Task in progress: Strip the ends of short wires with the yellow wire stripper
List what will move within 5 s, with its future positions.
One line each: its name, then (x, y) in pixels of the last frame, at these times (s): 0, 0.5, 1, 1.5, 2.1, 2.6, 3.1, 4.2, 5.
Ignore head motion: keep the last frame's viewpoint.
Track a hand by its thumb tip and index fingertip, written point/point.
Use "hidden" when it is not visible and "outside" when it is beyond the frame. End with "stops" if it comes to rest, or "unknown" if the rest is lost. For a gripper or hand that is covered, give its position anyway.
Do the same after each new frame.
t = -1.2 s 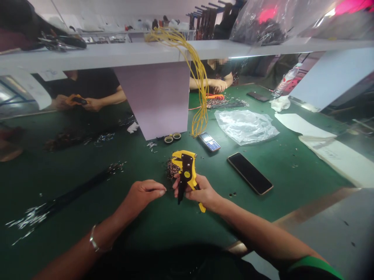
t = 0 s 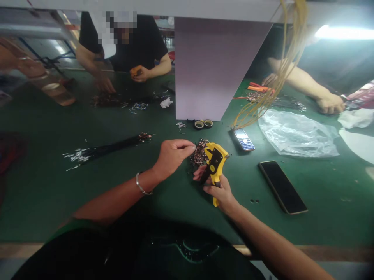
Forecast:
yellow and black wire stripper: (214, 166) (215, 166) (214, 166) (215, 166) (213, 167) (211, 164) (210, 164) (207, 161) (209, 157)
short black wire: (196, 147) (198, 152) (202, 159) (204, 163) (203, 162) (202, 162) (201, 161) (200, 158) (198, 155)
left hand: (193, 148)/(197, 149) (194, 152)/(198, 154) (198, 159)/(202, 163) (199, 165)/(206, 171) (198, 165)/(205, 171) (198, 164)/(201, 172) (198, 163)/(199, 172) (196, 160)/(200, 166) (198, 154)/(198, 154)
right hand: (204, 188)/(202, 170) (203, 188)/(201, 170) (203, 188)/(201, 172) (203, 186)/(203, 179) (202, 183)/(202, 179) (200, 178)/(201, 177) (200, 177)/(201, 177) (196, 169)/(200, 173) (199, 167)/(202, 166)

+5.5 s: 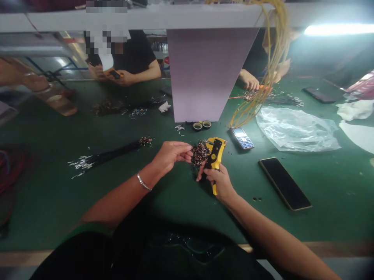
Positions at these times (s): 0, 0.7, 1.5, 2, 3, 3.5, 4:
yellow and black wire stripper: (214, 156) (215, 157) (201, 169) (197, 176) (183, 193) (175, 203) (181, 212)
short black wire: (192, 149) (171, 130) hidden hidden hidden hidden hidden
left hand: (192, 147)/(192, 148) (170, 136)/(175, 137) (125, 156)/(125, 161) (126, 156)/(125, 160) (123, 157)/(125, 160) (142, 174)/(150, 184) (182, 212)/(179, 212)
right hand: (204, 170)/(204, 165) (204, 171)/(205, 165) (196, 184)/(195, 179) (196, 188)/(194, 178) (194, 200)/(185, 186) (190, 204)/(178, 191) (185, 214)/(180, 186)

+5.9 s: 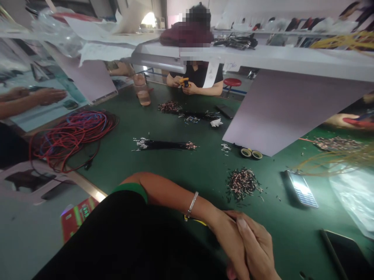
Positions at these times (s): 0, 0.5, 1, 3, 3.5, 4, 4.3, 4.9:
yellow and black wire stripper: (196, 219) (196, 219) (206, 214) (230, 202) (238, 201) (236, 193) (250, 190) (262, 185)
short black wire: hidden hidden hidden hidden (179, 136) (183, 146) (211, 187) (221, 199)
left hand: outside/(233, 273) (232, 276)/(224, 266) unknown
right hand: (235, 217)/(222, 217) (233, 219)/(221, 212) (212, 227)/(208, 207) (229, 217)/(226, 198) (241, 212)/(230, 199) (242, 208)/(231, 195) (250, 211)/(239, 191) (258, 212)/(244, 186)

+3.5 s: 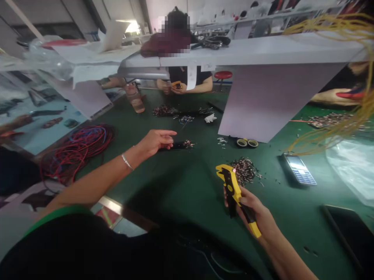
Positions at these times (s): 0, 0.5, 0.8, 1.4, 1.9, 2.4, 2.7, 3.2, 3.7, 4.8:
yellow and black wire stripper: (232, 189) (230, 182) (241, 178) (251, 171) (260, 168) (253, 177) (251, 180) (250, 178) (249, 179) (246, 178)
short black wire: (175, 138) (180, 146) (211, 180) (221, 190) (225, 177) (227, 167) (229, 169) (235, 169) stops
left hand: (174, 141)/(176, 134) (178, 152)/(183, 146) (201, 181)/(212, 180) (219, 190)/(224, 192) (222, 175)/(224, 179) (224, 166)/(226, 171) (225, 166)/(227, 173) (230, 167)/(231, 174) (230, 169)/(231, 176) (230, 170)/(230, 177)
right hand: (240, 199)/(228, 189) (240, 196)/(230, 186) (247, 197)/(236, 180) (254, 197)/(241, 175) (256, 198)/(249, 175) (248, 207)/(247, 186) (246, 210)/(244, 189) (245, 204)/(243, 190) (244, 202)/(243, 191) (243, 202)/(241, 189)

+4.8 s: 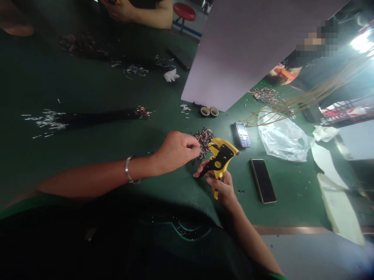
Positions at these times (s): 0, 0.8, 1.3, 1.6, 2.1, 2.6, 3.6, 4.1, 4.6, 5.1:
yellow and black wire stripper: (219, 162) (222, 164) (224, 165) (229, 160) (221, 159) (209, 155) (215, 153) (209, 156) stops
short black wire: (202, 149) (198, 143) (196, 141) (198, 152) (200, 158) (202, 154) (203, 155) (203, 157) (203, 157) (201, 153)
left hand: (196, 149)/(196, 157) (195, 143)/(198, 146) (193, 141)/(196, 143) (193, 149)/(195, 157) (195, 155)/(196, 164) (199, 154)/(203, 158) (198, 154)/(202, 161) (200, 155)/(202, 161) (201, 156)/(201, 163) (199, 153)/(199, 156)
right hand: (207, 179)/(205, 165) (211, 181)/(206, 168) (214, 184)/(207, 170) (216, 180)/(212, 166) (208, 177)/(206, 163) (205, 170)/(209, 156) (204, 170)/(204, 163) (206, 170)/(209, 162) (206, 172)/(209, 163) (205, 169)/(208, 167)

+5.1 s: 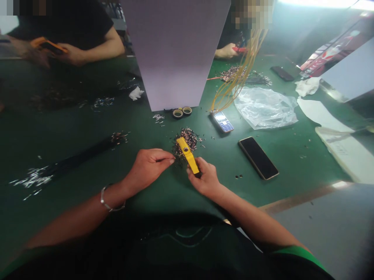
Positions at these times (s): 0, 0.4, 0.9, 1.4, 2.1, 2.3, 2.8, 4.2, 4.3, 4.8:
yellow and black wire stripper: (189, 156) (197, 163) (197, 167) (198, 168) (199, 171) (199, 171) (200, 173) (195, 166) (192, 166) (195, 160)
short black wire: (175, 159) (168, 151) (171, 154) (172, 156) (172, 158) (172, 158) (172, 159) (171, 155) (170, 156) (173, 161)
left hand: (173, 159)/(176, 162) (165, 152)/(169, 154) (166, 155)/(168, 158) (168, 157)/(169, 158) (167, 158)/(169, 161) (167, 158)/(169, 160) (167, 159)/(170, 160) (164, 156)/(167, 159) (165, 156)/(168, 159) (167, 162)/(171, 165)
right hand: (190, 171)/(191, 169) (194, 183)/(189, 172) (197, 192)/(188, 180) (198, 193)/(188, 183) (198, 195)/(191, 188) (198, 196)/(192, 190) (196, 198)/(195, 194) (189, 187)/(186, 173) (186, 188)/(184, 174) (187, 182)/(184, 169)

